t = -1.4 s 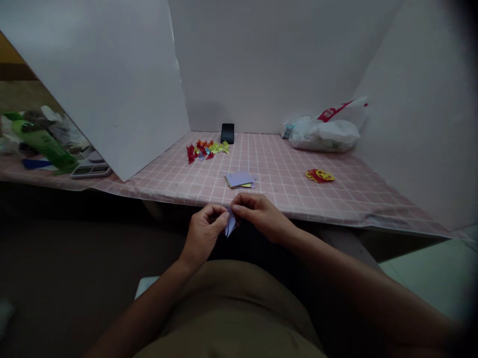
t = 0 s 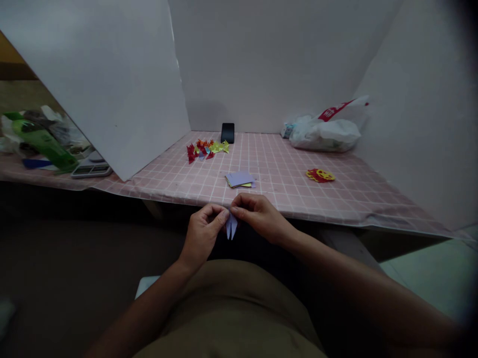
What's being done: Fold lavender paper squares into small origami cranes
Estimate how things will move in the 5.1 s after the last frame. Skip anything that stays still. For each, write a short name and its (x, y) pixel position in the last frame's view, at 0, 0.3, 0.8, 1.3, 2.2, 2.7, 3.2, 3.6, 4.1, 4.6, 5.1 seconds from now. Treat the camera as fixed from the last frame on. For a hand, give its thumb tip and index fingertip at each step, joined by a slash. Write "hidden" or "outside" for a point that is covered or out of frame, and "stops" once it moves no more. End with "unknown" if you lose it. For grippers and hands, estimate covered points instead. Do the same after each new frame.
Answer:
folded lavender paper: (232, 224) (232, 225) (233, 231) (234, 221) (234, 209) (230, 218) (226, 220) (227, 213) (223, 206) stops
left hand: (230, 211)/(228, 219) (231, 212)/(228, 219) (237, 221)/(233, 224) (238, 220)/(232, 217) (229, 210)/(228, 211) (224, 208)/(224, 212) (224, 208)/(223, 212) (226, 210)/(221, 199) (224, 212)/(214, 201) (221, 209)/(214, 203) (225, 209)/(216, 204)
right hand: (230, 210)/(235, 216) (232, 210)/(235, 217) (228, 214)/(236, 222) (233, 206)/(238, 215) (235, 196)/(240, 205) (233, 200)/(237, 206) (226, 218)/(227, 218) (232, 213)/(233, 221) (231, 220)/(221, 218) (231, 222)/(218, 216) (225, 212)/(230, 205)

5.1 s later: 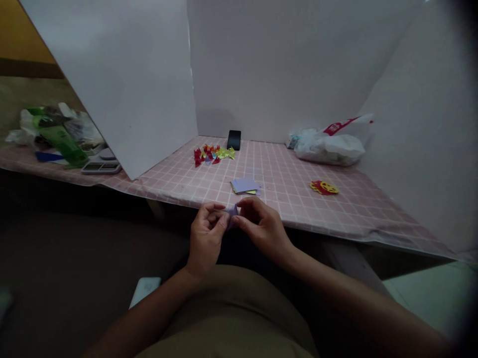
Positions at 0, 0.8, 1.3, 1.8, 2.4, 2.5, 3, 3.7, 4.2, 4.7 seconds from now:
folded lavender paper: (232, 214) (236, 216) (237, 222) (235, 222) (234, 224) (234, 224) (235, 220) (234, 222) (235, 223) (237, 219)
left hand: (232, 214)/(224, 209) (239, 220)/(231, 210) (239, 218)/(238, 217) (234, 217)/(235, 220) (235, 220)/(237, 225) (237, 219)/(238, 223) (238, 219)/(236, 227) (236, 217)/(235, 227) (236, 218)/(235, 229) (235, 217)/(229, 231)
right hand: (232, 217)/(237, 211) (239, 208)/(244, 217) (238, 208)/(241, 216) (237, 210)/(240, 218) (236, 213)/(238, 220) (237, 213)/(239, 220) (238, 211)/(242, 219) (237, 215)/(239, 224) (234, 215)/(240, 227) (239, 212)/(250, 225)

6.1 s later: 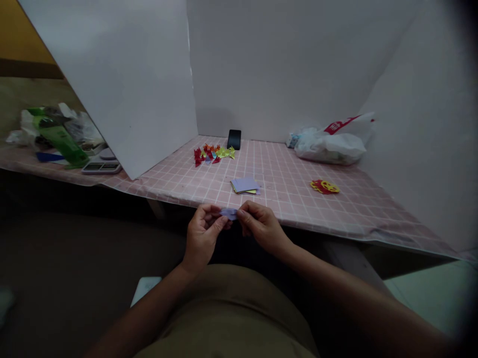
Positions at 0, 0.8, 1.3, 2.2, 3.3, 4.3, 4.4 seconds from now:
folded lavender paper: (229, 214) (227, 214) (228, 213) (230, 213) (231, 212) (234, 226) (234, 227)
left hand: (229, 217)/(219, 212) (223, 213)/(222, 213) (223, 212)/(223, 214) (230, 214)/(230, 214) (229, 212)/(230, 213) (232, 218)/(233, 228) (232, 218)/(233, 228)

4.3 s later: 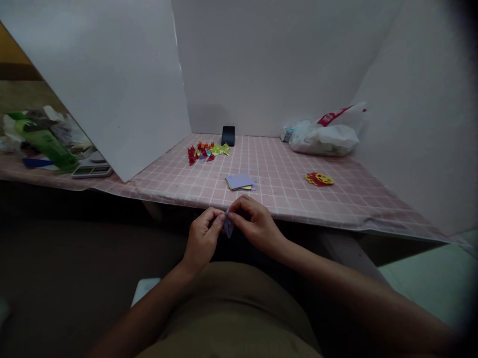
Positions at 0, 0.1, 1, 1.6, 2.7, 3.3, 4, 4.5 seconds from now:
left hand: (226, 216)/(228, 226) (226, 216)/(227, 226) (226, 216)/(225, 227) (226, 218)/(227, 226) (228, 219)/(228, 226) (229, 219)/(228, 223) (224, 216)/(215, 210) (229, 218)/(226, 225)

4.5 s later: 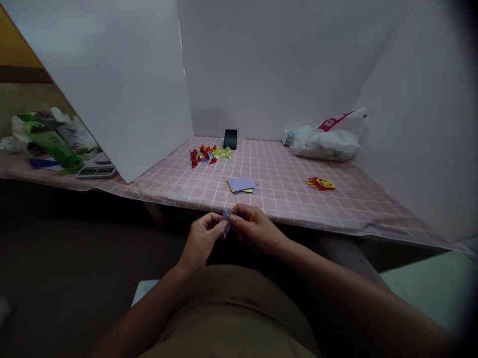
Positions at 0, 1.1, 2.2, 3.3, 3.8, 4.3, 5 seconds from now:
folded lavender paper: (226, 223) (227, 221) (222, 220) (223, 218) (228, 216) stops
left hand: (231, 220)/(228, 227) (231, 222)/(227, 226) (230, 219)/(226, 219) (229, 218)/(225, 218) (225, 215)/(223, 216) (221, 216)/(216, 212) (223, 217)/(221, 213)
right hand: (227, 219)/(231, 225) (231, 218)/(233, 219) (232, 217)/(233, 219) (232, 215)/(237, 222) (233, 212)/(239, 218) (235, 208)/(240, 215) (236, 208)/(239, 214)

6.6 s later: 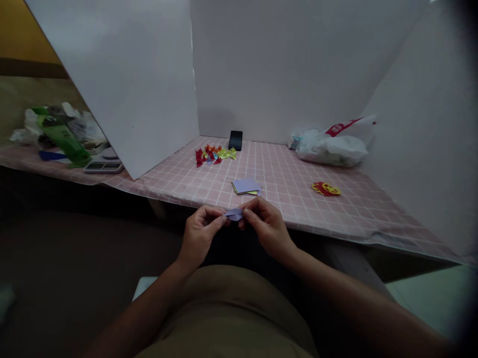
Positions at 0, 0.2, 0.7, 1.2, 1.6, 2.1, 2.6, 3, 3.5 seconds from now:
left hand: (227, 217)/(223, 217) (227, 217)/(223, 217) (223, 216)/(214, 212) (219, 215)/(213, 209) (227, 216)/(226, 218) (223, 214)/(225, 221) (218, 210)/(224, 217) (225, 214)/(225, 216) (224, 214)/(223, 218)

